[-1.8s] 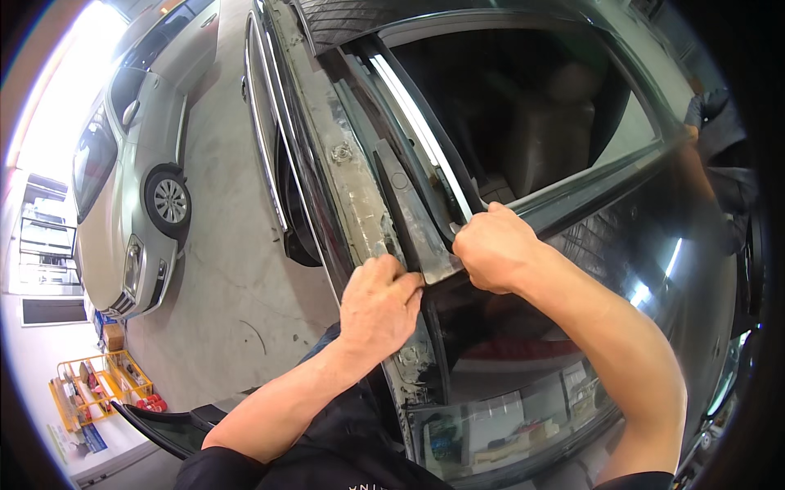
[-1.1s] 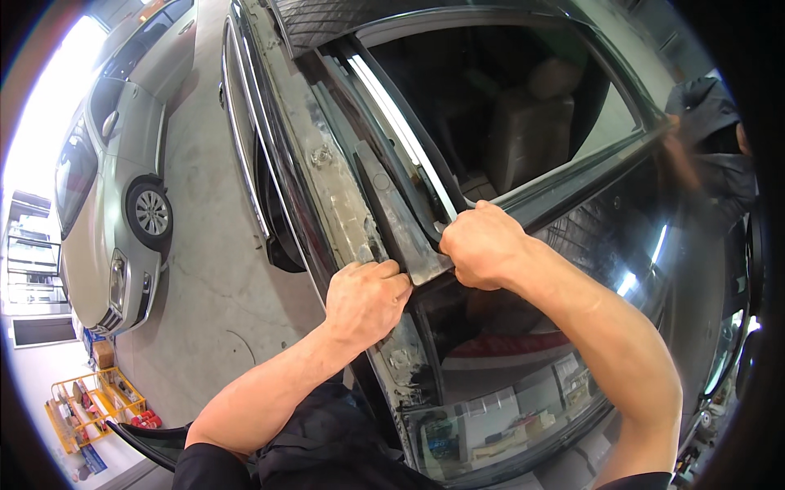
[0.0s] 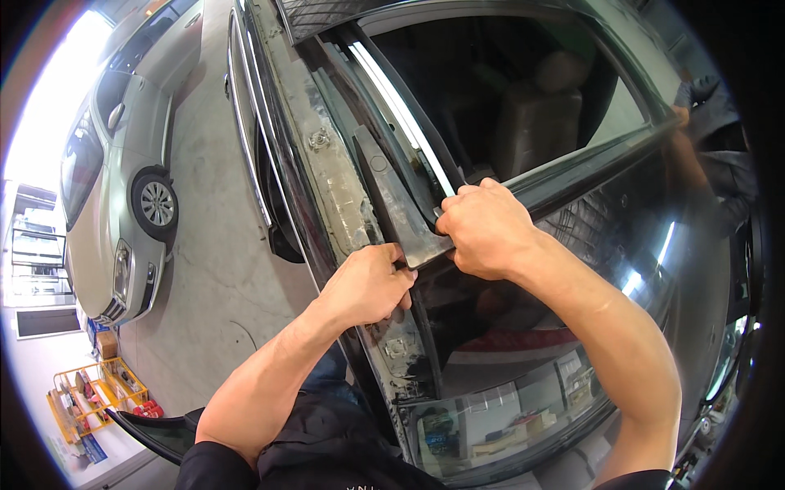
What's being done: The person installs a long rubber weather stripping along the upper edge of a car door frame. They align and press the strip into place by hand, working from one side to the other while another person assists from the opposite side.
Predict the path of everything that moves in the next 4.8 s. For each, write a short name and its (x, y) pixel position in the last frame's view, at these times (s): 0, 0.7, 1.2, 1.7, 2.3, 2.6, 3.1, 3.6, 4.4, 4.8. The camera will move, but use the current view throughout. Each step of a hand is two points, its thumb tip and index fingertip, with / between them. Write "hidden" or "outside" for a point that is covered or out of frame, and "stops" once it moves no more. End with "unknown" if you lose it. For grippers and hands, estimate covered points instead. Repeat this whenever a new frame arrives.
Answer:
sunroof mesh wind deflector: (570, 179) (571, 178) (576, 179) (577, 179) (586, 171) (583, 197) (608, 190) (597, 185) (588, 189) (599, 181)
left hand: (412, 271)/(403, 276) (410, 271)/(396, 277) (411, 272)/(406, 271) (422, 260)/(418, 259) (425, 252)/(415, 256) (441, 283)/(428, 306) (472, 263)/(474, 195) (457, 275)/(464, 256) (457, 259)/(464, 251) (462, 248)/(470, 239)
right hand: (462, 239)/(455, 239) (461, 235)/(455, 234) (461, 245)/(454, 235) (460, 240)/(452, 229) (484, 212)/(493, 202) (440, 296)/(430, 305) (438, 301)/(429, 288) (433, 277)/(409, 276) (427, 286)/(411, 273) (439, 270)/(411, 274)

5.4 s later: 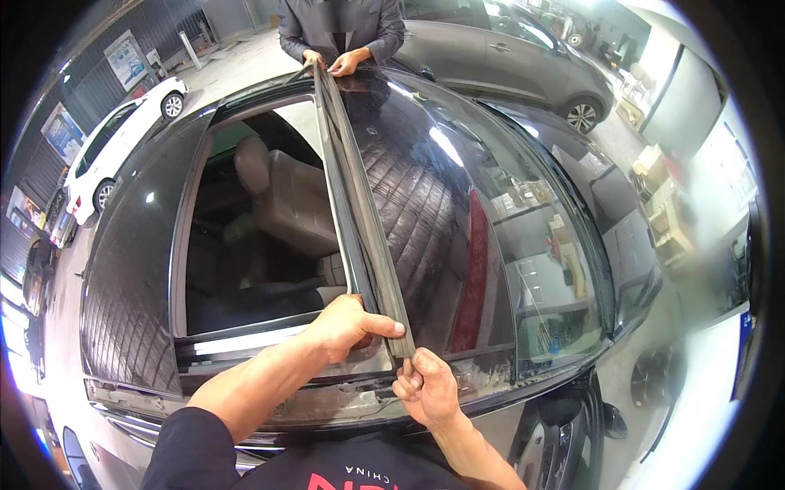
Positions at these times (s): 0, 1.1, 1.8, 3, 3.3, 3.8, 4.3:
long thin black strip: hidden (379, 217) (396, 267) (408, 325) (426, 363) (426, 407) (440, 467)
left hand: (400, 328)/(392, 319) (398, 317)/(392, 312) (404, 324)/(399, 314) (403, 312)/(398, 308) (405, 323)/(401, 318) stops
right hand: (416, 361)/(417, 377) (409, 365)/(420, 374) (430, 441)/(436, 439) (414, 382)/(431, 390) outside (424, 441)/(431, 437) outside/(440, 486)

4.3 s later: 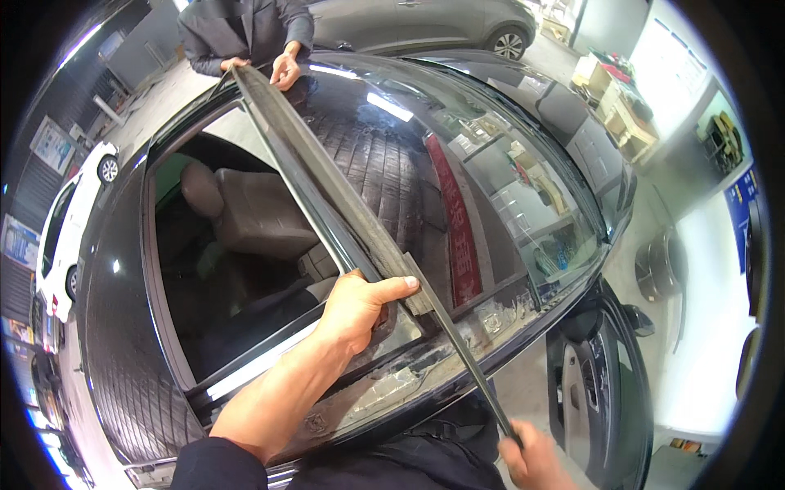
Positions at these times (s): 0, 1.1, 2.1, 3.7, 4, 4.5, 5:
sunroof mesh wind deflector: (319, 179) (293, 171) (294, 175) (298, 168) (296, 173) (301, 173) (303, 173)
long thin black strip: (500, 419) (465, 293) (465, 287) (451, 289) (450, 291) (448, 299) (456, 304)
left hand: (412, 281)/(406, 275) (392, 256)/(401, 252) (399, 252)/(394, 249) (395, 261)/(397, 258) (394, 264)/(397, 258) (392, 265)/(394, 252) (396, 266)/(394, 252)
right hand: (507, 445)/(508, 437) (423, 240)/(415, 247) (418, 256)/(419, 248) (411, 265)/(416, 260) (409, 268)/(418, 267) (406, 273)/(417, 275) (418, 278)/(412, 267)

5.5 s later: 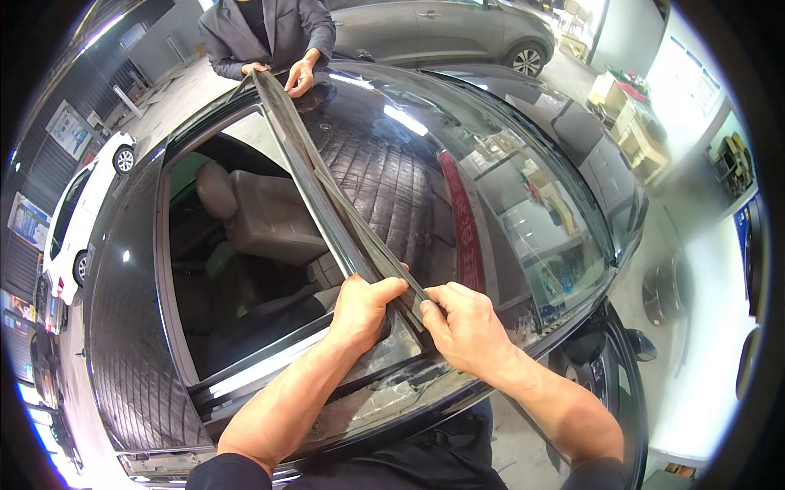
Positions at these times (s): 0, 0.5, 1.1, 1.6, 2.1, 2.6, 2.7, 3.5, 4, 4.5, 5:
right hand: (428, 306)/(428, 298) (428, 307)/(428, 301) (425, 300)/(432, 298) (416, 307)/(428, 300) (420, 301)/(430, 299) (419, 300)/(430, 301) (421, 299)/(431, 300) (427, 300)/(431, 280) (425, 298)/(433, 288) (429, 296)/(428, 285) (429, 299)/(428, 296)

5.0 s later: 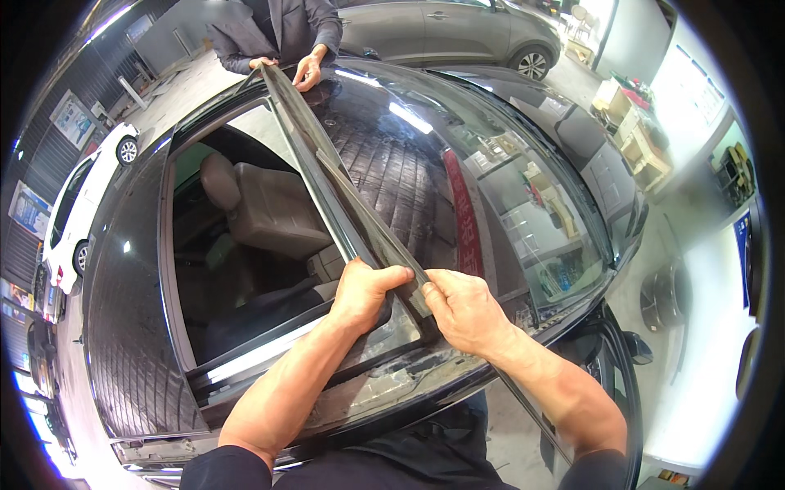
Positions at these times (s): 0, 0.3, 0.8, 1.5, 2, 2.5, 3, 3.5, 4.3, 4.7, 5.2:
left hand: (407, 273)/(406, 261) (405, 276)/(407, 266) (406, 273)/(406, 262) (407, 272)/(409, 270) (412, 267)/(417, 267) (412, 274)/(415, 279) stops
right hand: (430, 287)/(428, 285) (426, 290)/(422, 282) (428, 284)/(422, 279) (428, 285)/(422, 282) (451, 283)/(435, 289) (442, 284)/(429, 284) (437, 283)/(425, 287) (431, 288)/(420, 287) (427, 291)/(422, 289) (433, 292)/(424, 293) (436, 288)/(426, 282)

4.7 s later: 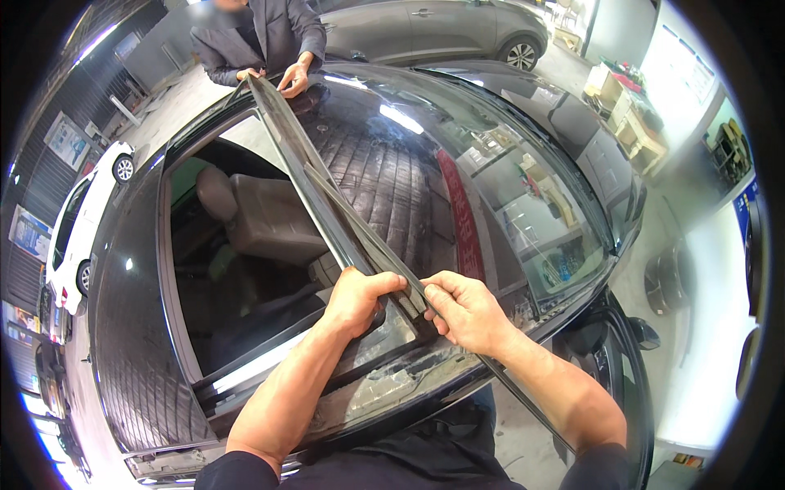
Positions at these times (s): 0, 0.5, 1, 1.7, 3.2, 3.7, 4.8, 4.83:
sunroof mesh wind deflector: (315, 189) (315, 190) (312, 191) (312, 190) (318, 195) (314, 196) (329, 201) (327, 202)
long thin black strip: (451, 322) (454, 320) (447, 322) (443, 323) (448, 326) (449, 329) (471, 276) (471, 277)
left hand: (399, 278)/(403, 278) (401, 275)/(405, 277) (398, 273)/(402, 274) (397, 271)/(402, 276) (404, 278)/(407, 269) (402, 281)/(402, 261) (393, 341)/(388, 328) (389, 343)/(386, 328)
right hand: (427, 292)/(419, 293) (430, 287)/(420, 282) (427, 293)/(421, 280) (423, 286)/(419, 270) (441, 302)/(429, 293) (437, 290)/(425, 295) (438, 282)/(448, 283) (437, 281)/(447, 283)

